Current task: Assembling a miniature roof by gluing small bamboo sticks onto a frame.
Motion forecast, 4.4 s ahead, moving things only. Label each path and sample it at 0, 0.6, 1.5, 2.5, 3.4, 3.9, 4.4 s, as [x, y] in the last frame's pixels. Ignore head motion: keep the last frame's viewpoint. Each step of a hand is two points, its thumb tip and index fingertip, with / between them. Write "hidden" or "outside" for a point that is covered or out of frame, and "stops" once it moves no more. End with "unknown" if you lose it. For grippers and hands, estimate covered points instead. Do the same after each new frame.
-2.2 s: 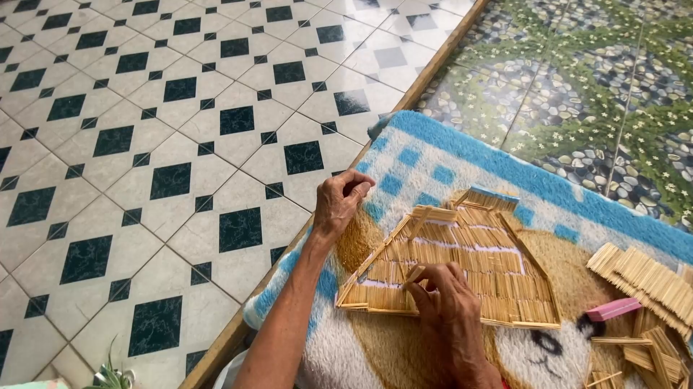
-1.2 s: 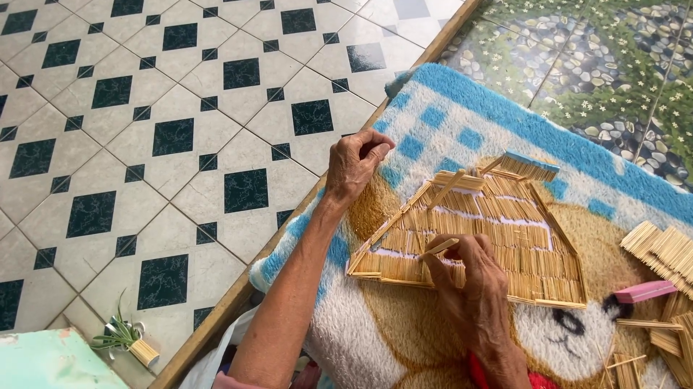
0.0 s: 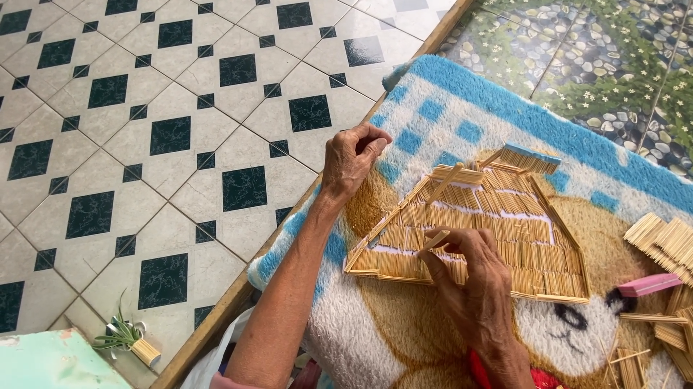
long flat bamboo stick: hidden hidden outside outside outside [491, 379] [472, 361]
right hand: [421, 256]/[432, 244] [430, 299]/[501, 192] outside outside outside outside/[508, 372] [460, 357]/[461, 353]

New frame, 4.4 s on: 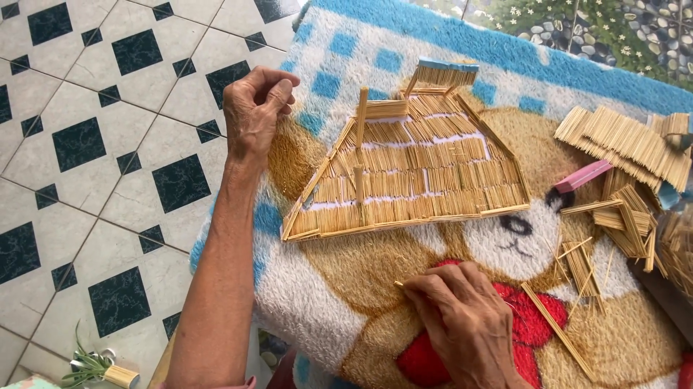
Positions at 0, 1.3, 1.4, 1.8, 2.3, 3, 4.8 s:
long flat bamboo stick: [417, 290] outside outside outside [491, 376] [536, 373] [464, 340]
left hand: [291, 83]/[298, 81] outside/[559, 388] outside outside/[544, 383] [490, 341]/[478, 340] outside/[522, 385] [449, 302]/[450, 298]
right hand: [405, 289]/[407, 285] outside/[564, 385] outside/[563, 385] outside outside outside outside

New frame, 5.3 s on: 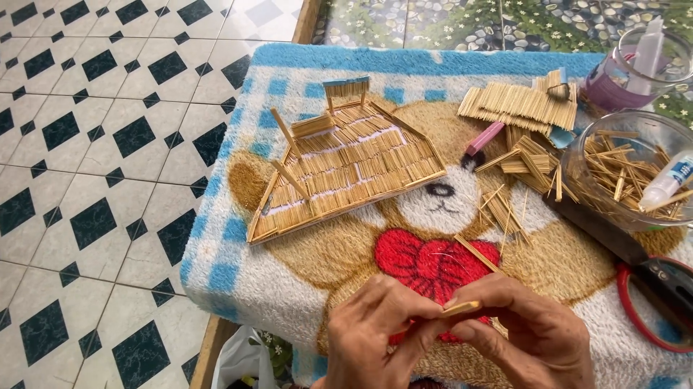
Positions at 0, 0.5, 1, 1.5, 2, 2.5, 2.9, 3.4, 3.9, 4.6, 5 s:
long flat bamboo stick: [457, 310] [485, 289] [449, 292] [468, 285] [483, 285] [485, 282] [490, 279] [504, 248] [425, 159] [342, 125] [348, 126]
left hand: [450, 317]/[440, 312] [446, 327]/[432, 300] [424, 313]/[407, 300] [414, 300]/[417, 288] [408, 293]/[422, 288] [410, 292]/[415, 290] [409, 285]/[413, 283] [356, 271]/[357, 269] [220, 120]/[224, 125] [227, 112]/[232, 117] [227, 111]/[233, 116]
right hand: [456, 333]/[455, 310] [522, 268]/[511, 263] [480, 279]/[463, 270] [508, 274]/[496, 279] [521, 281]/[519, 283] [521, 274]/[521, 279] [518, 282]/[524, 274] [515, 246]/[513, 232] [415, 157]/[413, 152] [318, 118]/[316, 116] [324, 115]/[323, 116]

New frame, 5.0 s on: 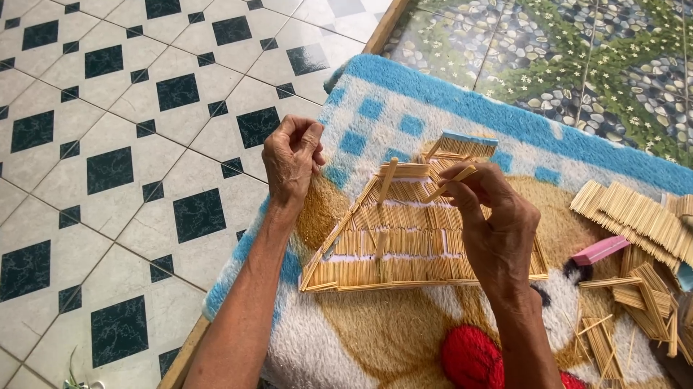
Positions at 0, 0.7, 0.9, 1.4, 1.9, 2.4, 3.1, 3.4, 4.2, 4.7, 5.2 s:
long flat bamboo stick: [450, 184] [534, 341] [503, 388] outside stops
thin bamboo toothpick: hidden hidden hidden hidden hidden [419, 197] [405, 200] stops
right hand: [451, 180]/[446, 177] [543, 354]/[533, 330] outside/[512, 386] [608, 370]/[602, 359] [608, 357]/[608, 356] [447, 198]/[445, 203] [427, 201]/[425, 201] [426, 202]/[423, 200] [426, 199]/[425, 194] stops

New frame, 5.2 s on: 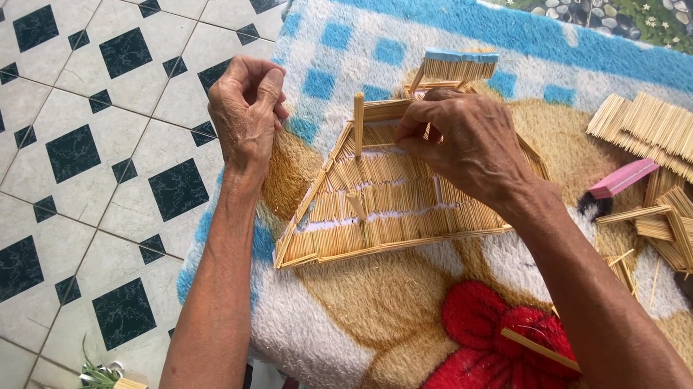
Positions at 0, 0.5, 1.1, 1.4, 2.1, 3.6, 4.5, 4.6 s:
long flat bamboo stick: [544, 351] [544, 351] [538, 349] [549, 354] [500, 309] [496, 138] [627, 300] [609, 308]
right hand: [408, 140]/[401, 137] [430, 132]/[426, 131] [558, 358]/[549, 346] [558, 368]/[559, 344] [505, 323]/[495, 308] [485, 150]/[496, 146] [647, 298]/[647, 261] [629, 300]/[628, 262]

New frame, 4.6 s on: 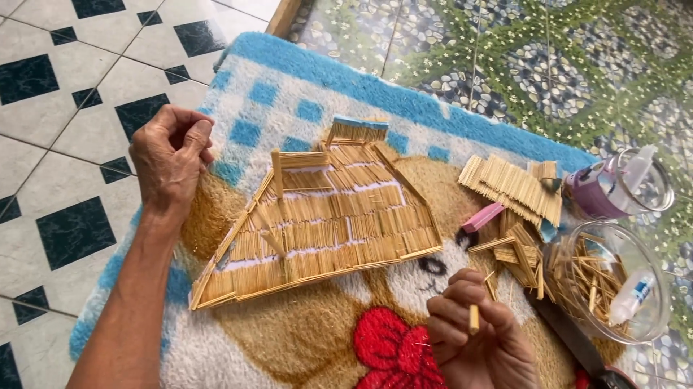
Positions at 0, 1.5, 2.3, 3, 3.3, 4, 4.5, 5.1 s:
long flat bamboo stick: [474, 317] [425, 344] [394, 336] [461, 362] [475, 371] [459, 361] [454, 359] [432, 329]
right hand: [481, 307]/[482, 280] [386, 348]/[383, 325] [387, 336]/[375, 310] [472, 350]/[474, 335] [485, 353]/[480, 341] [472, 353]/[465, 343] [470, 354]/[471, 352] [426, 333]/[424, 321]

